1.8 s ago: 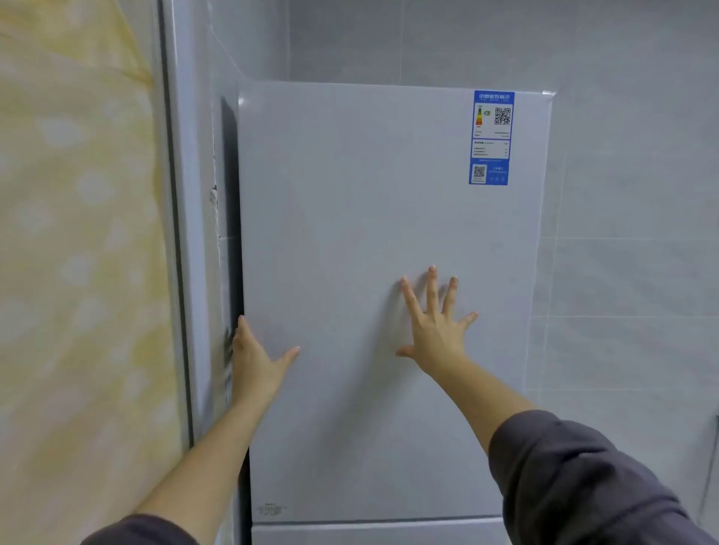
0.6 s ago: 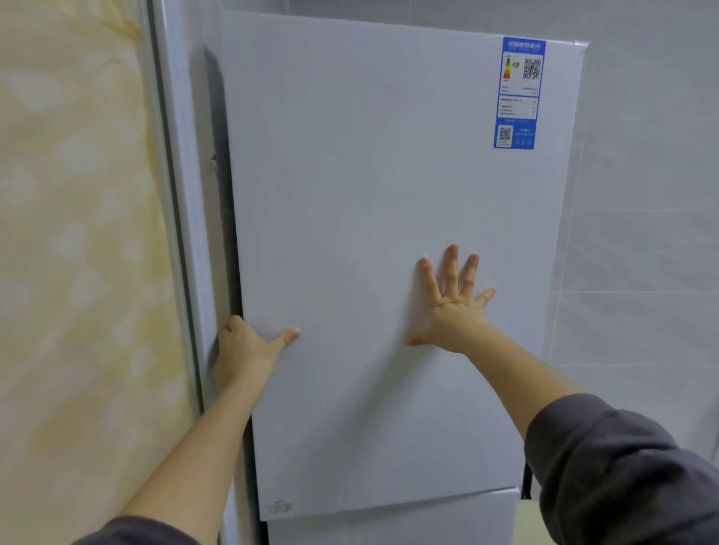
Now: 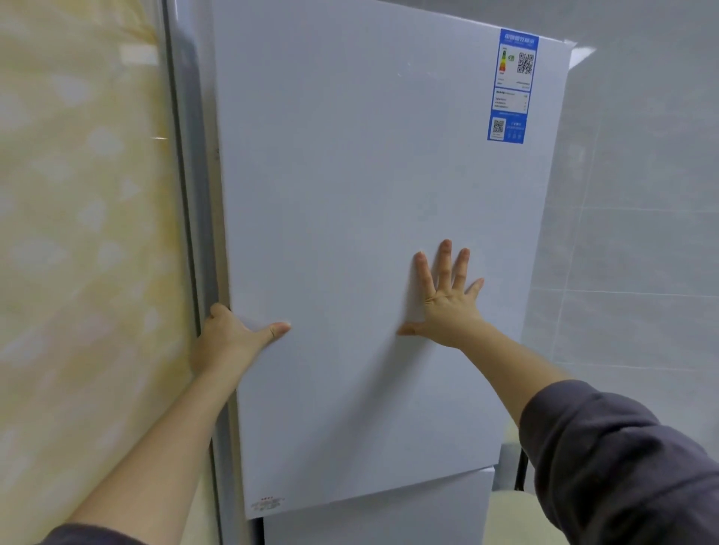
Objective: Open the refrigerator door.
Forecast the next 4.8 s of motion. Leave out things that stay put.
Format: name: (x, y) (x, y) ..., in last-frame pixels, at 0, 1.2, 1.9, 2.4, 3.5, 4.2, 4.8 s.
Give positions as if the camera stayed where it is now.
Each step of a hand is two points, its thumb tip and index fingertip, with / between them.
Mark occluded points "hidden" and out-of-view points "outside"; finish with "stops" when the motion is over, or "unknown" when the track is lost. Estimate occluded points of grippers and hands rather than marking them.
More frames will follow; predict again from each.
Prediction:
white refrigerator door: (388, 258) (424, 284) (469, 320) (485, 317) (623, 352) (696, 359) (709, 321)
left hand: (287, 322)/(225, 319) (321, 421)/(263, 431) (297, 457)/(294, 459) (374, 482)/(370, 464) outside outside outside
right hand: (396, 330)/(424, 251) (210, 208)/(317, 88) (368, 216)/(479, 74) (479, 233)/(629, 77) unknown

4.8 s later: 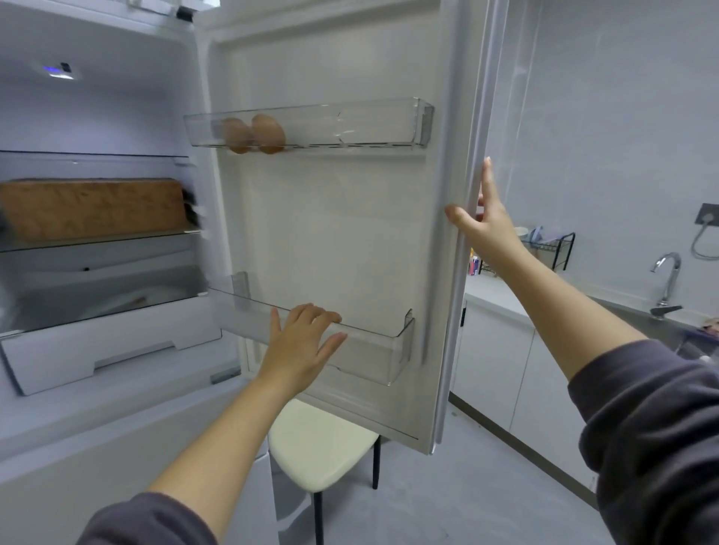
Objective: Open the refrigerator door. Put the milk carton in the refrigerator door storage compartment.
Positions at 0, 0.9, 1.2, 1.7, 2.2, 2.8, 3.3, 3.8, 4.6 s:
left hand: (346, 330)/(340, 318) (377, 309)/(357, 321) (374, 311)/(357, 319) (366, 319)/(355, 307) (350, 323)/(343, 310) (348, 324)/(344, 312) (405, 341)/(387, 300) (577, 478)/(542, 397) unknown
right hand: (445, 207)/(484, 156) (457, 201)/(482, 164) (456, 201)/(484, 163) (439, 235)/(459, 193) (426, 276)/(440, 234) (429, 281)/(440, 237) (470, 327)/(491, 286) (662, 527)/(716, 471) unknown

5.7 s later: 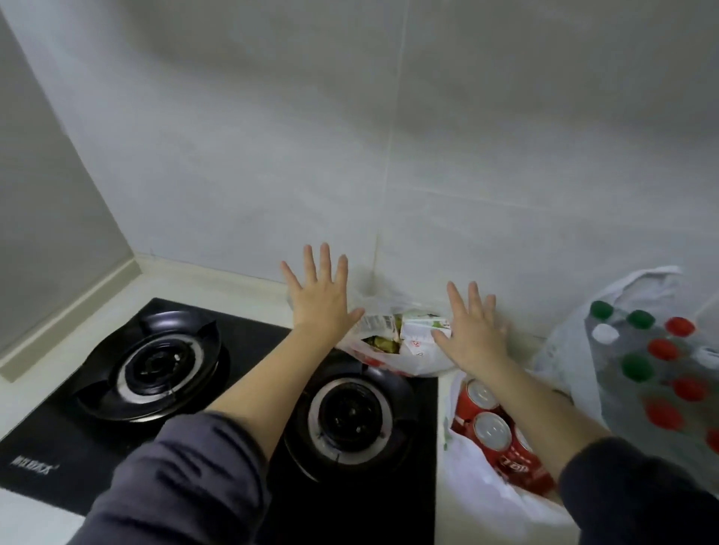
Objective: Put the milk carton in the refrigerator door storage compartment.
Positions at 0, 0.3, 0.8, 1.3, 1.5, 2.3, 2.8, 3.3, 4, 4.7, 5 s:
clear plastic bag with red print: (393, 339) (393, 339) (388, 330) (407, 310) (410, 303) (385, 335) (450, 534) outside outside outside outside
small white and green milk carton: (421, 328) (421, 328) hidden hidden hidden hidden hidden hidden hidden outside outside
left hand: (366, 302)/(340, 250) (368, 321)/(347, 268) (329, 308)/(330, 306) (348, 280)/(356, 274) (353, 276)/(362, 270) (307, 269)/(318, 265) (332, 430)/(337, 420) outside outside outside/(519, 533) outside/(475, 489)
right hand: (433, 328)/(452, 282) (439, 337)/(442, 295) (462, 316)/(453, 319) (473, 279)/(472, 275) (478, 273)/(476, 268) (466, 284)/(473, 268) (509, 432)/(535, 426) (640, 539)/(604, 501) outside outside outside/(622, 530)

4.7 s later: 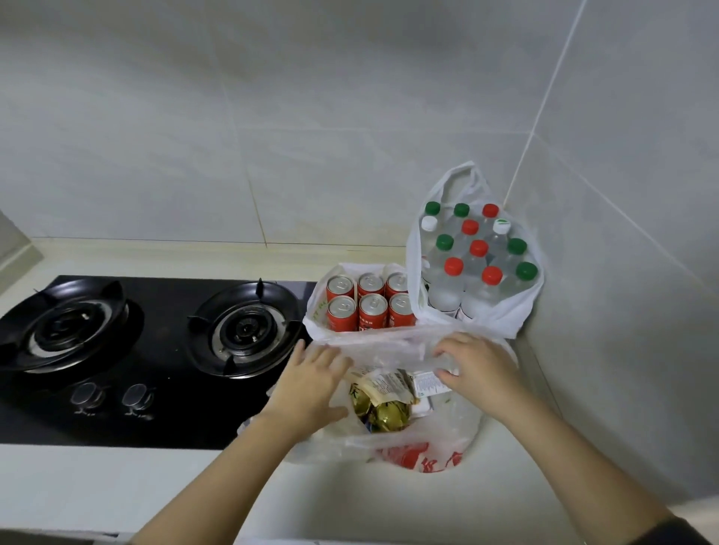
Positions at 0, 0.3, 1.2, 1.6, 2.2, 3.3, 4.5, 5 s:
clear plastic bag with red print: (391, 402) (398, 401) (412, 412) (403, 405) (408, 418) (425, 407) (435, 408) (438, 415)
small white and green milk carton: (430, 383) (432, 382) (428, 384) (429, 372) hidden (435, 379) (409, 370) (383, 379)
left hand: (345, 410)/(351, 363) (338, 435)/(336, 352) (334, 429)/(330, 417) (371, 442)/(331, 376) (359, 465)/(350, 398) (420, 383)/(426, 363) (408, 372)/(397, 350) (381, 381)/(366, 359)
right hand: (433, 370)/(427, 349) (461, 429)/(433, 352) (447, 401)/(436, 392) (449, 371)/(451, 340) (482, 440)/(461, 356) (464, 390)/(458, 363) (469, 374)/(460, 352) (446, 383)/(445, 380)

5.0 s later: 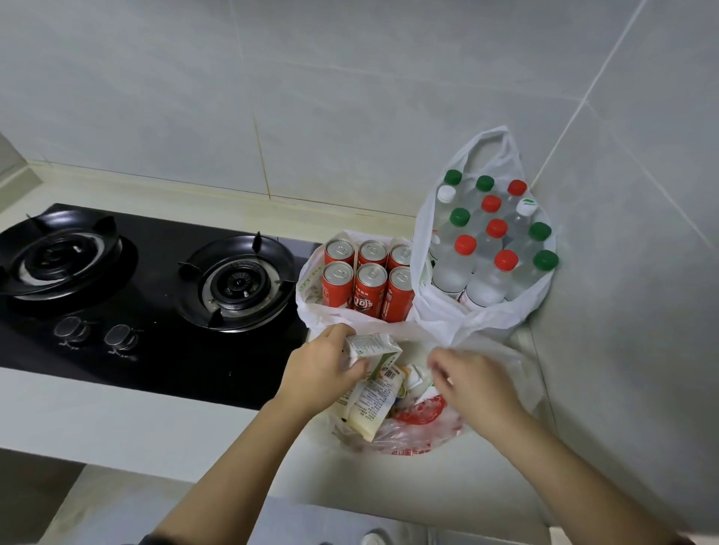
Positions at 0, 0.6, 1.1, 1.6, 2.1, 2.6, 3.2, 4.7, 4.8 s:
small white and green milk carton: (368, 354) (367, 356) (367, 354) (295, 360) (191, 444) (209, 432) (211, 435) (209, 437) (208, 440)
small white and green milk carton: (429, 394) (430, 418) (424, 393) (368, 353) (251, 411) (263, 430) (259, 427) (265, 427) (266, 426)
left hand: (367, 356)/(354, 330) (366, 355)/(352, 330) (370, 352)/(355, 327) (292, 352)/(274, 320) (195, 422)/(176, 411) (217, 409)/(191, 412) (221, 454)/(203, 400) (191, 463)/(201, 406) (211, 466)/(197, 399)
right hand: (435, 367)/(434, 364) (454, 426)/(410, 388) (426, 413)/(417, 366) (359, 395)/(362, 325) (240, 448)/(239, 383) (256, 468)/(249, 414) (244, 460)/(247, 402) (260, 457)/(251, 398) (260, 457)/(253, 396)

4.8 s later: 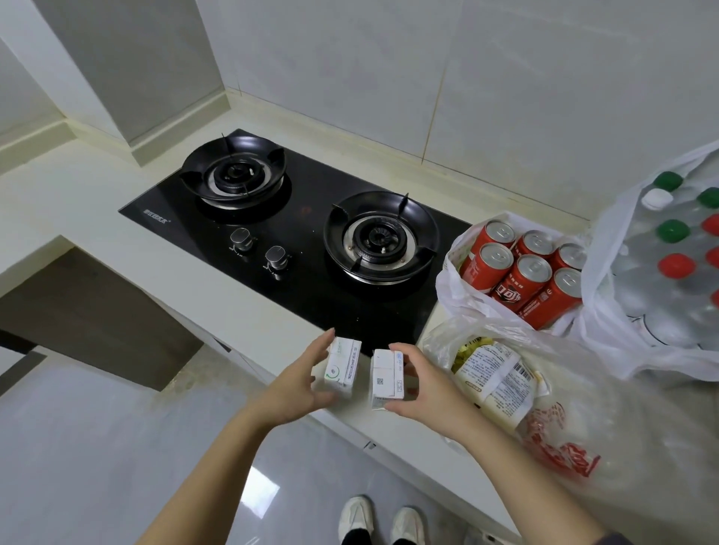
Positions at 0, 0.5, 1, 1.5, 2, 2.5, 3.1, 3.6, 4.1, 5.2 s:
small white and green milk carton: (340, 371) (337, 370) (279, 392) outside hidden hidden hidden hidden hidden hidden
small white and green milk carton: (386, 378) (383, 373) (322, 362) (178, 537) outside hidden hidden hidden hidden hidden
left hand: (340, 394)/(337, 331) (353, 392)/(342, 344) (314, 408)/(259, 350) outside unknown
right hand: (384, 404)/(388, 347) (376, 398)/(381, 347) (329, 395)/(307, 321) outside/(124, 466) unknown

